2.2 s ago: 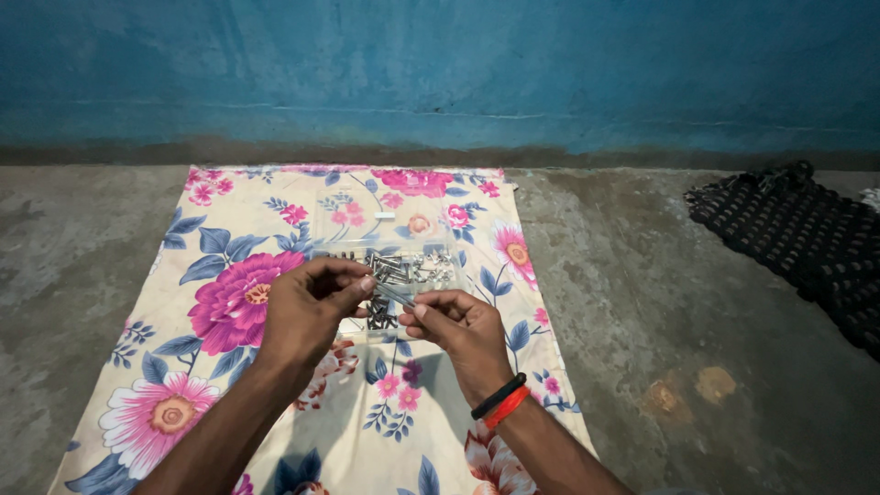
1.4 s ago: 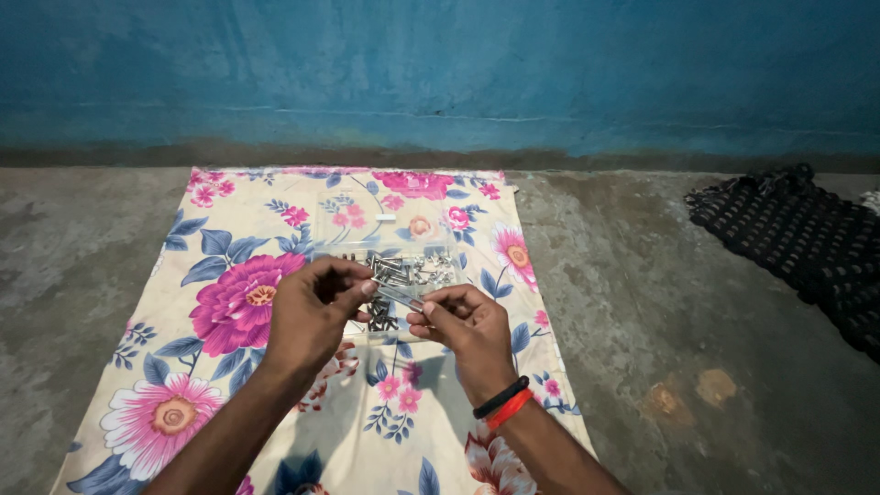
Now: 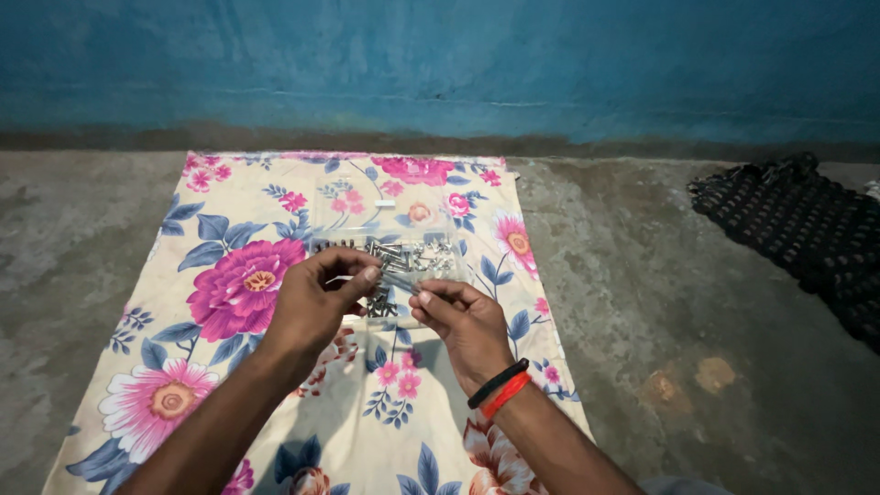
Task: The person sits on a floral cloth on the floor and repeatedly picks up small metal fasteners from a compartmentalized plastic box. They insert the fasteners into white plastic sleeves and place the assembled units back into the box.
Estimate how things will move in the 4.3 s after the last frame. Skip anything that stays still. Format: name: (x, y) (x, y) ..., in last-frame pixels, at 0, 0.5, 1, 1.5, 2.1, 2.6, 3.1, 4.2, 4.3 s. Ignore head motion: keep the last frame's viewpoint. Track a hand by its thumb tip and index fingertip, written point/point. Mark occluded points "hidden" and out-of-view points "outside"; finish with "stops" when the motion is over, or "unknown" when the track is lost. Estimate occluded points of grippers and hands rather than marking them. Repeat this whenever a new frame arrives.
bunch of long metal bolts: (399, 282) (391, 289) (399, 287) (398, 286) (405, 290) (399, 285) (385, 287) (357, 270) (335, 271)
left hand: (375, 274)/(380, 269) (372, 274)/(373, 275) (377, 286)/(378, 281) (382, 279)/(384, 269) (399, 291)/(396, 296) (392, 278)/(390, 278) (390, 281)/(385, 281) (376, 276)/(371, 280) (348, 271)/(345, 276)
right hand: (427, 296)/(424, 286) (419, 304)/(416, 292) (429, 300)/(423, 288) (421, 304)/(417, 294) (413, 305)/(409, 293) (410, 310)/(412, 290) (398, 321)/(390, 296) (412, 311)/(407, 287) (415, 308)/(410, 284)

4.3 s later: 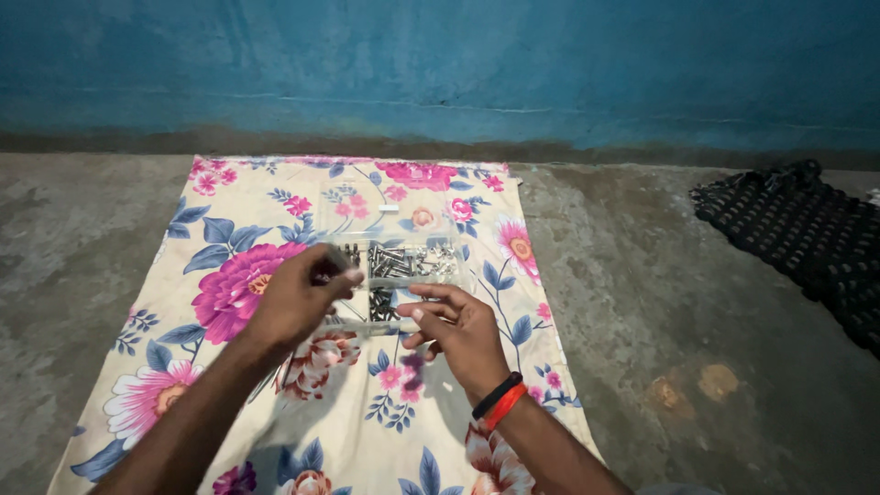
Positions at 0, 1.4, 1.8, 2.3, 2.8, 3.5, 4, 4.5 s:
bunch of long metal bolts: (338, 275) (279, 370) (279, 370) (279, 370) (279, 370) hidden hidden hidden
left hand: (351, 275)/(349, 280) (276, 340)/(258, 326) (283, 363)/(272, 341) (276, 351)/(269, 342) (278, 347)/(265, 333) (334, 357)/(321, 360) (334, 363)/(342, 351) (336, 344)/(342, 331)
right hand: (418, 312)/(413, 288) (427, 312)/(425, 291) (429, 311)/(424, 293) (430, 311)/(424, 294) (429, 311)/(423, 297) (377, 384)/(372, 345) (403, 372)/(401, 366) (407, 361)/(409, 356)

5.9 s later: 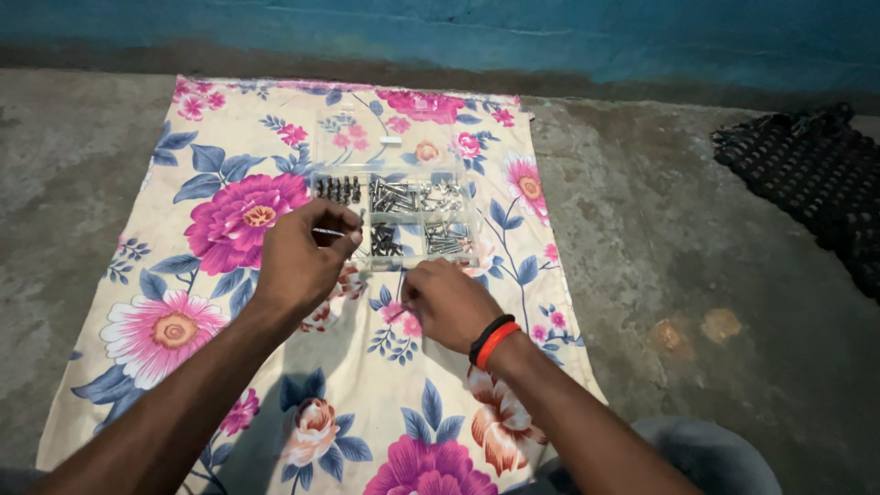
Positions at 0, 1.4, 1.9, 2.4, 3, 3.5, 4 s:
single long metal bolt: (331, 232) (383, 245) (400, 245) (365, 224) (354, 237) (356, 217) (366, 219)
left hand: (356, 237)/(352, 225) (396, 241)/(394, 239) (400, 246)/(398, 243) (357, 227)/(356, 214) (351, 233)/(346, 225) (351, 219)/(353, 207) (362, 212)/(364, 203)
right hand: (413, 306)/(410, 299) (412, 255)/(406, 242) (410, 258)/(408, 247) (383, 262)/(370, 204) (382, 279)/(360, 225) (381, 259)/(364, 196) (388, 269)/(371, 203)

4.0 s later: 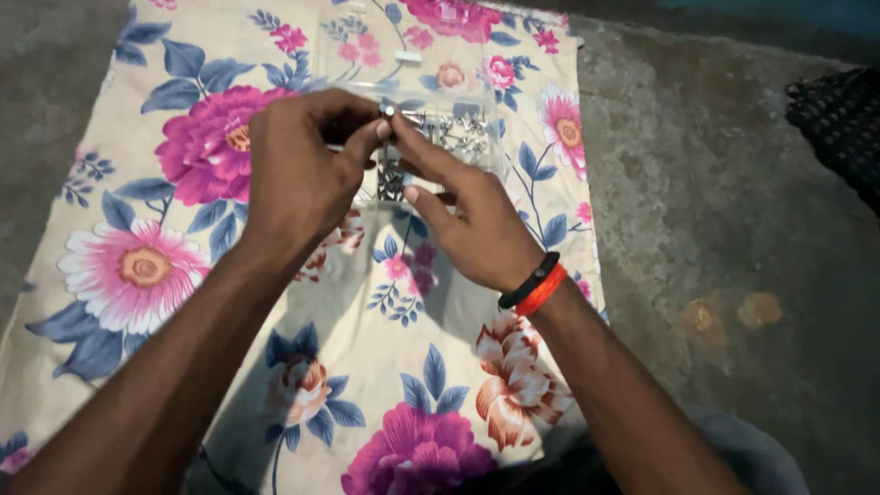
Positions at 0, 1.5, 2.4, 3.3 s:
single long metal bolt: (386, 131) (334, 119) (366, 171) (366, 171)
left hand: (382, 121)/(385, 110) (313, 98)/(307, 100) (324, 213)/(343, 177) (290, 223)/(268, 210)
right hand: (409, 193)/(395, 108) (466, 136)/(460, 128) (459, 145)/(457, 141) (413, 190)/(408, 173)

